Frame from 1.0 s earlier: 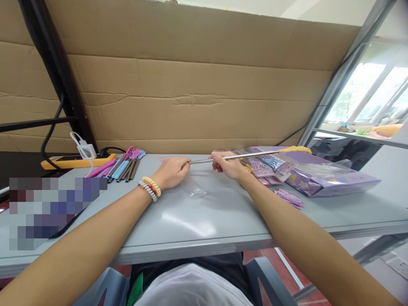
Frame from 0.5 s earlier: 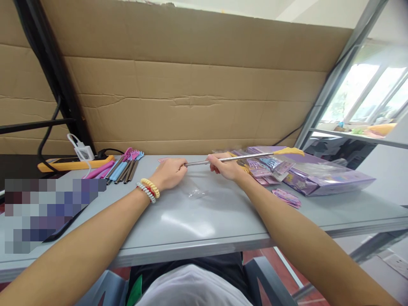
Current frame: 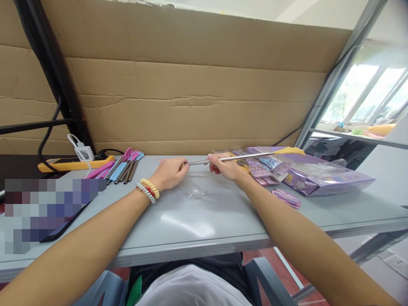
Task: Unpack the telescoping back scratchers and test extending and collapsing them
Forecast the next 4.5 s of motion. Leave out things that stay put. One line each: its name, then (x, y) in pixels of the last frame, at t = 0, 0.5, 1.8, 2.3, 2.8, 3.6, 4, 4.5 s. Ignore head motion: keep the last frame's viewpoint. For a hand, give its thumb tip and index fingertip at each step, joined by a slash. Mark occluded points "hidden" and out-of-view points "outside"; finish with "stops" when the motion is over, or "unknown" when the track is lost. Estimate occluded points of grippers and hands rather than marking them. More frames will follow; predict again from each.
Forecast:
yellow-claw telescoping back scratcher: (242, 157) (252, 158) (215, 152) (201, 159) (199, 157) (216, 150) (212, 152) (206, 157)
yellow handle grip: hidden hidden hidden hidden hidden hidden (173, 168) (180, 162)
left hand: (187, 164)/(187, 170) (192, 167)/(193, 172) (174, 158)/(170, 165) (181, 161)/(175, 172) (178, 155)/(175, 159) (181, 164)/(184, 160) (178, 161)/(172, 149) (183, 164)/(184, 167)
right hand: (207, 155)/(208, 169) (201, 158)/(198, 175) (263, 125)/(253, 137) unknown

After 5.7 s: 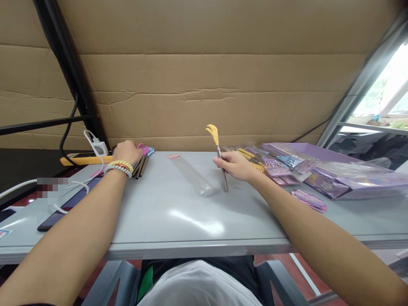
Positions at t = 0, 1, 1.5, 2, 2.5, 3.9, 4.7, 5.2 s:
yellow-claw telescoping back scratcher: (219, 155) (145, 144) (142, 152) (140, 160) stops
clear plastic sleeve: (193, 175) (193, 175) (193, 175) (199, 178) (194, 222) (195, 218) (209, 223) (174, 221)
pink label card: (174, 156) (174, 156) (174, 156) (174, 156) (212, 171) (205, 170) (207, 167) (266, 124)
left hand: (141, 149)/(135, 153) (153, 151)/(144, 152) unknown
right hand: (212, 160)/(226, 168) (206, 170)/(214, 179) (206, 176)/(211, 180) (205, 184)/(208, 183) (213, 172)/(214, 169) (212, 170)/(208, 169) (212, 166)/(214, 170) (266, 124)/(268, 130)

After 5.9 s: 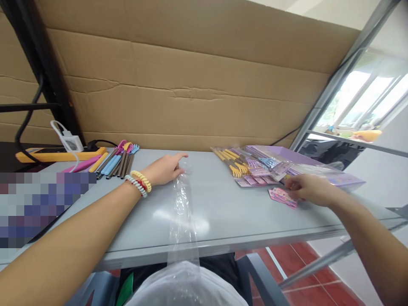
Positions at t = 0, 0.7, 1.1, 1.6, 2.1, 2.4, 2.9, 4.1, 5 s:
clear plastic sleeve: (182, 217) (186, 229) (192, 220) (196, 199) (207, 221) (211, 215) (215, 202) (246, 123) hidden
left hand: (182, 170)/(188, 156) (192, 170)/(193, 170) (194, 165)/(196, 163) (197, 173)/(194, 166) (189, 172)/(183, 160) (188, 176)/(180, 174) (177, 164)/(169, 171) (167, 129)/(166, 135) (188, 159)/(185, 157)

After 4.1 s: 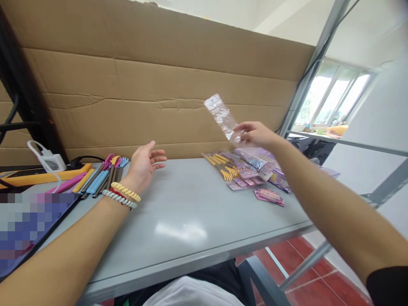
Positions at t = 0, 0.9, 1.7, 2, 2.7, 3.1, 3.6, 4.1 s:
purple telescoping back scratcher: hidden hidden (232, 150) (190, 159) (178, 175) (180, 193) (181, 179) (179, 185)
clear plastic sleeve with pink label: hidden hidden (234, 151) (193, 167) (173, 185) (170, 199) (176, 181) (173, 187)
left hand: (154, 141)/(154, 147) (179, 169)/(176, 167) (181, 182)/(178, 182) (187, 164)/(186, 179) (189, 176)/(181, 186) (187, 201)/(175, 204) (173, 172)/(163, 176) (184, 191)/(183, 186)
right hand: (240, 141)/(233, 133) (251, 140)/(249, 139) (229, 152)/(232, 148) (188, 158)/(196, 151) (199, 169)/(195, 153) (203, 180)/(203, 181) (209, 177)/(212, 178) (186, 199)/(182, 179)

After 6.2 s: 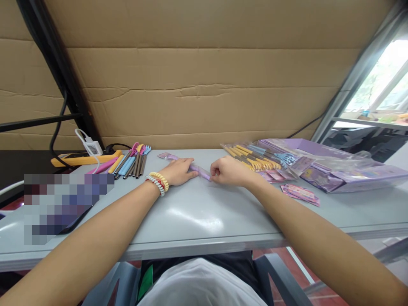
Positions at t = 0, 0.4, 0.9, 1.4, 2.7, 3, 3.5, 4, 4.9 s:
purple telescoping back scratcher: (194, 168) (193, 165) (195, 166) (200, 168) (185, 144) (192, 146) (197, 159) (201, 142) (245, 133)
clear plastic sleeve with pink label: (189, 167) (188, 165) (187, 164) (188, 165) (191, 181) stops
left hand: (198, 173)/(194, 161) (197, 169)/(190, 161) (194, 165)/(188, 155) (186, 160)/(177, 154) (194, 143)/(194, 151) (192, 150)/(187, 157) (202, 161)/(203, 159) (188, 146)/(186, 149) (160, 142)/(161, 142)
right hand: (214, 179)/(214, 181) (213, 174)/(216, 182) (213, 173)/(216, 177) (222, 181)/(226, 181) (198, 176)/(210, 181) (217, 148)/(219, 143) (212, 154)/(216, 162) (240, 130)/(244, 139) (369, 121)/(349, 127)

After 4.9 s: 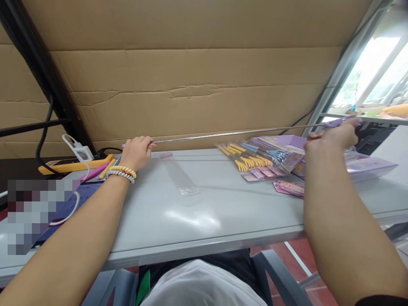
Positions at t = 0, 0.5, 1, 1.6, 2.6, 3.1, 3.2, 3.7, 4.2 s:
purple telescoping back scratcher: (236, 133) (233, 136) (234, 137) (235, 141) (190, 156) (199, 133) (203, 133) (219, 138) (219, 139)
left hand: (152, 144)/(153, 145) (155, 147)/(154, 149) (163, 150)/(160, 154) (157, 151)/(154, 155) (186, 157)/(190, 153) (146, 144)/(152, 141) (136, 145)/(141, 142) (144, 147)/(146, 148) (147, 148)/(149, 150)

